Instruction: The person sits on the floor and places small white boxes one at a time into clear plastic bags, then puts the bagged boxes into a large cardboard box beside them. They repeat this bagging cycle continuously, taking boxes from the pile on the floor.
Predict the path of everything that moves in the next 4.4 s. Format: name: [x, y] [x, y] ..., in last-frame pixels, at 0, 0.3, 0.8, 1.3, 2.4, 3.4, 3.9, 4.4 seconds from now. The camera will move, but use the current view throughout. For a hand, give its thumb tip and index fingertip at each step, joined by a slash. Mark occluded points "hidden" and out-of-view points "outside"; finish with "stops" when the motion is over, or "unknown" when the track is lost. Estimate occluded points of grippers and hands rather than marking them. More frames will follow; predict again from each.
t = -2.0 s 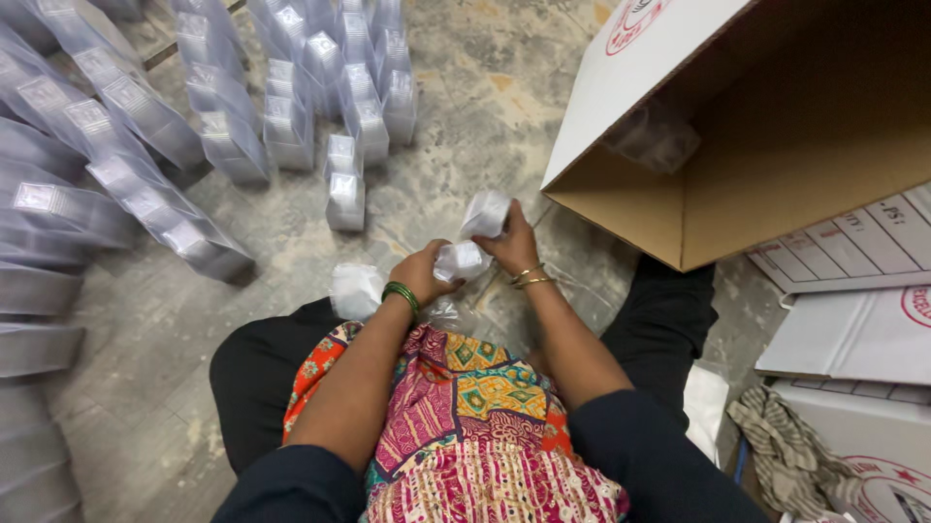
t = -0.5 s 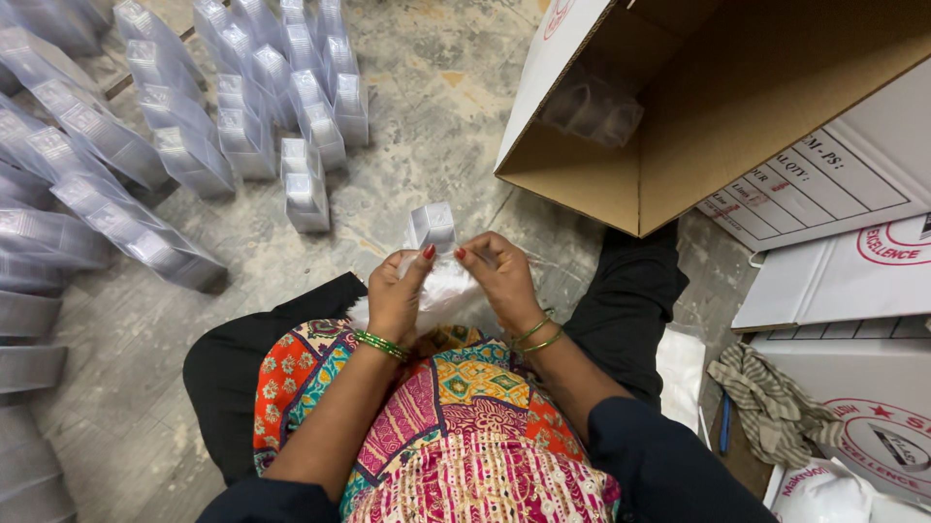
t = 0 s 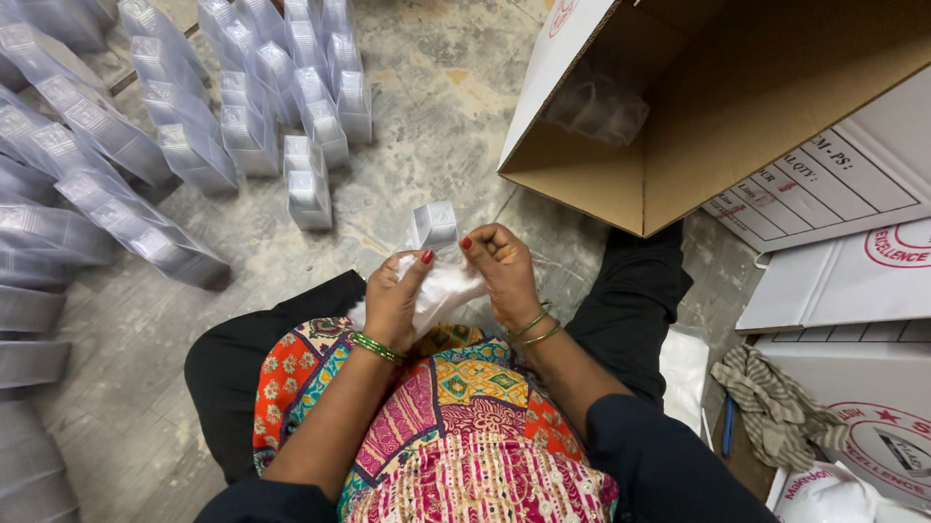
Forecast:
stack of small translucent boxes: [436, 224] [436, 224] [436, 224] [436, 224] [622, 183] [644, 136] stops
stack of small translucent boxes: [423, 238] [423, 238] [423, 238] [423, 238] [584, 224] hidden hidden hidden
stack of small translucent boxes: [308, 200] [308, 200] [308, 200] [308, 200] [308, 200] [312, 197] [428, 211] [445, 212]
bunch of clear plastic bags: [439, 293] [441, 300] [415, 288] [347, 295] [346, 295] [373, 308] [452, 314] [445, 255]
clear plastic bag: hidden [451, 269] [439, 233] [435, 240] [618, 190] [644, 136] stops
left hand: [427, 260]/[428, 259] [425, 259]/[433, 267] [402, 237]/[405, 233] [408, 225]/[400, 232] [420, 272]/[425, 257] [467, 305]/[466, 290] [470, 282]/[471, 283] [431, 213]/[438, 207]
right hand: [466, 245]/[469, 245] [475, 242]/[475, 248] [471, 203]/[464, 201] [465, 201]/[453, 199] [576, 235]/[571, 215] [304, 230]/[344, 188] [439, 233]/[447, 193] [474, 258]/[477, 242]

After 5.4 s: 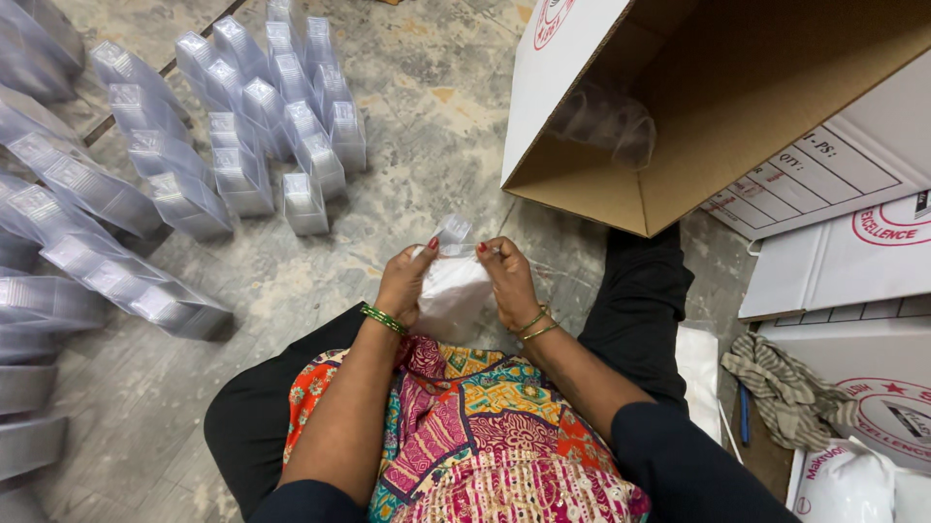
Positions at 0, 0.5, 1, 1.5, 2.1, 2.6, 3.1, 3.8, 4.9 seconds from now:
stack of small translucent boxes: [454, 234] [454, 234] [454, 234] [454, 234] [417, 270] [430, 268] [440, 267] [425, 269] hidden
stack of small translucent boxes: [304, 203] [304, 203] [304, 203] [304, 203] [304, 203] [297, 220] [484, 247] [511, 224] [437, 246]
bunch of clear plastic bags: [452, 293] [456, 300] [450, 313] [419, 310] [336, 329] [353, 327] [362, 316] [348, 317] [430, 315]
clear plastic bag: hidden [457, 275] [457, 289] [442, 265] [420, 273] [430, 270] [440, 267] [425, 269] hidden
left hand: [433, 246]/[438, 257] [435, 254]/[442, 263] [438, 258]/[445, 278] [422, 235]/[410, 233] [384, 279]/[378, 278] [418, 283]/[406, 283] [400, 269]/[397, 270] [395, 278]/[387, 271] [405, 269]/[400, 250]
right hand: [481, 249]/[482, 252] [480, 253]/[477, 259] [473, 272]/[478, 289] [463, 245]/[464, 234] [433, 258]/[432, 250] [309, 246]/[277, 211] [492, 265]/[491, 215] [494, 258]/[500, 222] [447, 281]/[449, 276]

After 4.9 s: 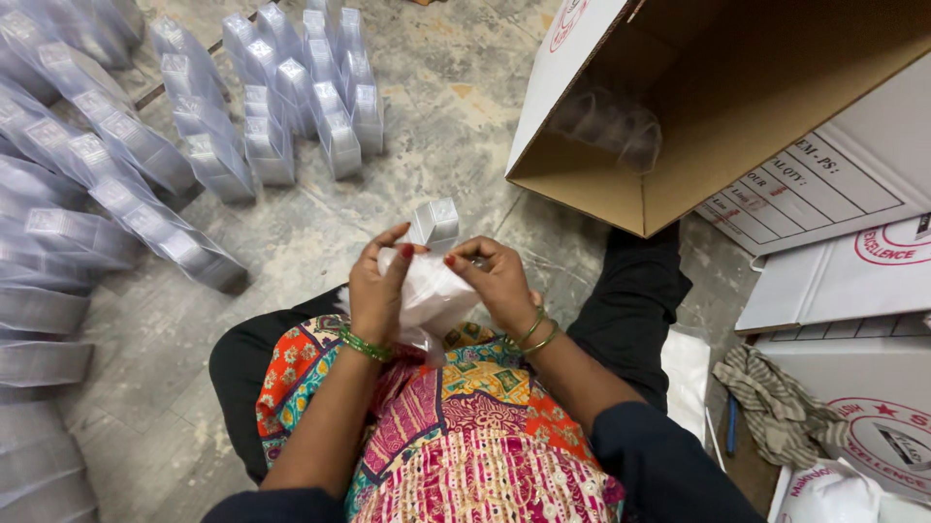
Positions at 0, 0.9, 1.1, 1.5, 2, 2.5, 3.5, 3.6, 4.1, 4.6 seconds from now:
stack of small translucent boxes: hidden [412, 255] [412, 255] [428, 259] [446, 263] [462, 267] hidden hidden hidden hidden
stack of small translucent boxes: [435, 224] [435, 224] [435, 224] [435, 224] [442, 231] [502, 233] hidden hidden hidden hidden
stack of small translucent boxes: [368, 119] [368, 119] [368, 119] [368, 119] [368, 119] [368, 119] [368, 119] [368, 119] [409, 163] [447, 227]
bunch of clear plastic bags: [429, 293] [442, 316] [435, 341] [414, 270] [392, 283] [365, 300] [366, 311] [369, 311] [442, 296] [435, 264]
clear plastic bag: hidden [446, 291] [457, 314] [442, 225] [438, 243] [492, 242] hidden hidden hidden hidden
left hand: [409, 247]/[407, 230] [424, 261]/[434, 279] [424, 279]/[432, 303] [405, 215]/[403, 223] [385, 234]/[378, 232] [431, 269]/[435, 250] [446, 280]/[446, 278] [444, 271]/[443, 270] [446, 250]/[447, 250] [411, 218]/[431, 221]
right hand: [448, 263]/[450, 259] [467, 252]/[465, 259] [468, 291]/[460, 299] [455, 226]/[453, 210] [420, 264]/[430, 216] [435, 282]/[445, 260] [404, 183]/[424, 155] [372, 144]/[404, 115] [405, 174]/[414, 145] [481, 253]/[487, 235]

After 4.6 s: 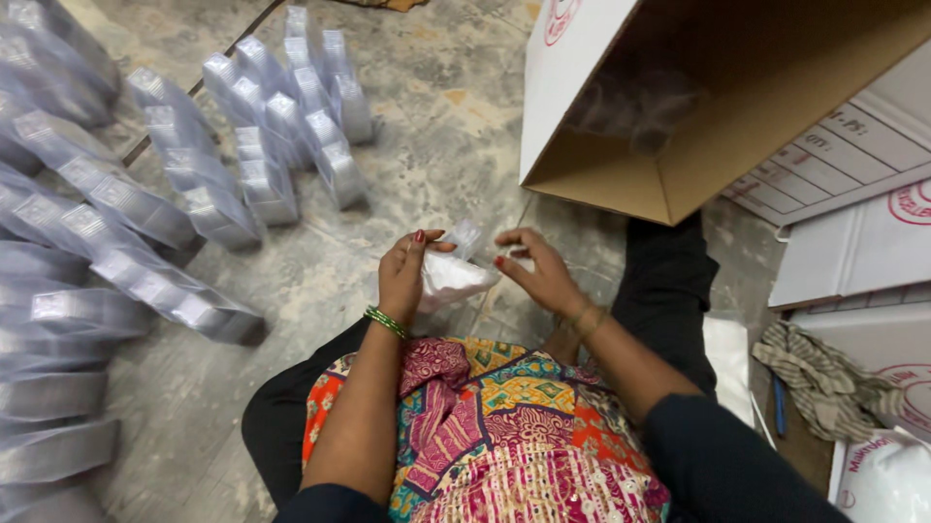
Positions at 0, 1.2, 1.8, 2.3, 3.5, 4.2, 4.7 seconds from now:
stack of small translucent boxes: [463, 238] [463, 238] [463, 238] [463, 238] [434, 263] [429, 256] [409, 260]
stack of small translucent boxes: [342, 176] [342, 176] [342, 176] [342, 176] [431, 209] [491, 194] [435, 239]
bunch of clear plastic bags: [451, 279] [460, 301] [444, 308] [396, 307] [360, 327] [343, 318] [333, 318]
clear plastic bag: hidden [467, 280] [470, 274] [417, 283] [440, 268] [429, 260] [408, 261]
left hand: [420, 235]/[440, 235] [446, 263]/[451, 275] [443, 262]/[443, 265] [393, 253]/[387, 257] [443, 299]/[426, 257] [427, 285]/[416, 246] [419, 281]/[395, 243]
right hand: [497, 262]/[500, 242] [486, 251]/[494, 268] [507, 247]/[504, 239] [433, 266]/[435, 258] [439, 220]/[430, 187] [479, 234]/[488, 191] [440, 270]/[437, 213]

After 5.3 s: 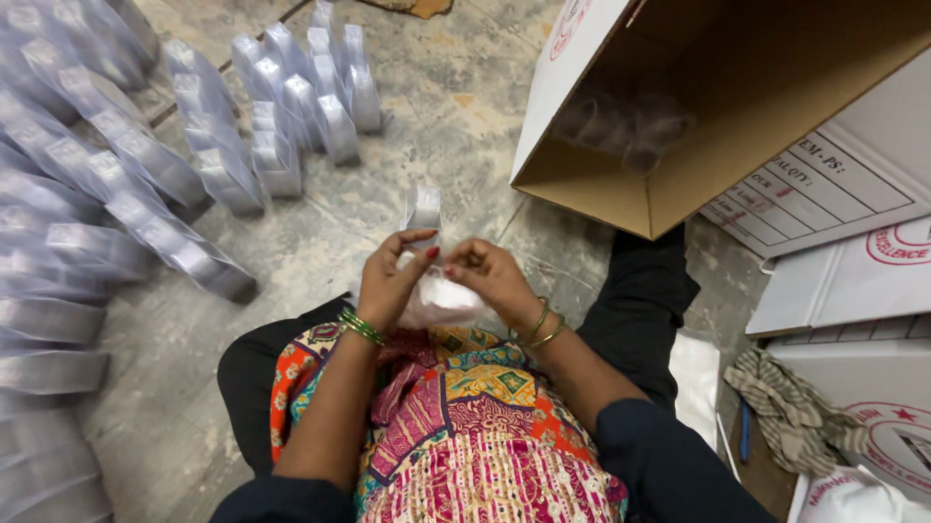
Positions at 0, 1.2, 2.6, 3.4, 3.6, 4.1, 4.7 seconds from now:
stack of small translucent boxes: hidden hidden hidden [422, 251] [429, 254] [449, 260] [473, 267]
stack of small translucent boxes: [423, 212] [423, 212] [423, 212] [423, 212] [425, 224] [424, 237] [507, 236]
bunch of clear plastic bags: [439, 301] [437, 297] [434, 324] [369, 290] [352, 299] [410, 290] [387, 310]
clear plastic bag: hidden hidden [439, 295] [426, 238] [422, 232] [424, 242] [501, 243]
left hand: [433, 254]/[429, 234] [425, 262]/[425, 260] [414, 266]/[427, 277] [400, 227]/[393, 237] [392, 233]/[384, 244] [425, 240]/[411, 215] [417, 270]/[414, 259]
right hand: [453, 272]/[451, 259] [461, 261]/[463, 262] [464, 289]/[459, 292] [451, 224]/[451, 219] [428, 234]/[440, 199] [417, 263]/[420, 250] [464, 290]/[478, 268]

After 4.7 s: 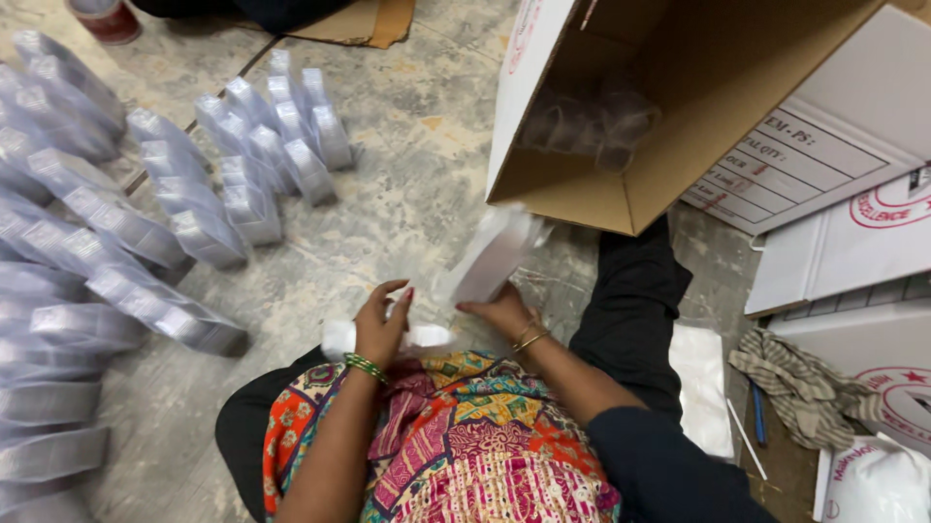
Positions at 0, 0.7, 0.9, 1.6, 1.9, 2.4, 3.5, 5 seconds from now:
stack of small translucent boxes: [495, 248] [590, 129] [578, 139] [592, 134] [593, 119] hidden hidden hidden
stack of small translucent boxes: [310, 171] [310, 171] [310, 171] [310, 171] [310, 171] [310, 171] [406, 249] [420, 261]
bunch of clear plastic bags: [386, 340] [368, 358] [377, 358] [370, 365] [366, 365] [399, 353] [448, 339] [432, 312]
clear plastic bag: [490, 256] [591, 130] [578, 140] [593, 135] [593, 120] hidden hidden hidden
left hand: [410, 295]/[405, 285] [406, 308]/[401, 314] [418, 308]/[413, 314] [420, 316]/[415, 325] [414, 316]/[410, 327] [441, 304]/[439, 311] [443, 286]/[456, 303] [423, 280]/[429, 287]
right hand: [460, 307]/[471, 283] [605, 111]/[601, 106] [595, 141]/[597, 137] [605, 140]/[599, 130] [571, 129]/[600, 101] [533, 218]/[536, 221] [416, 263]/[413, 224] [442, 271]/[450, 285]

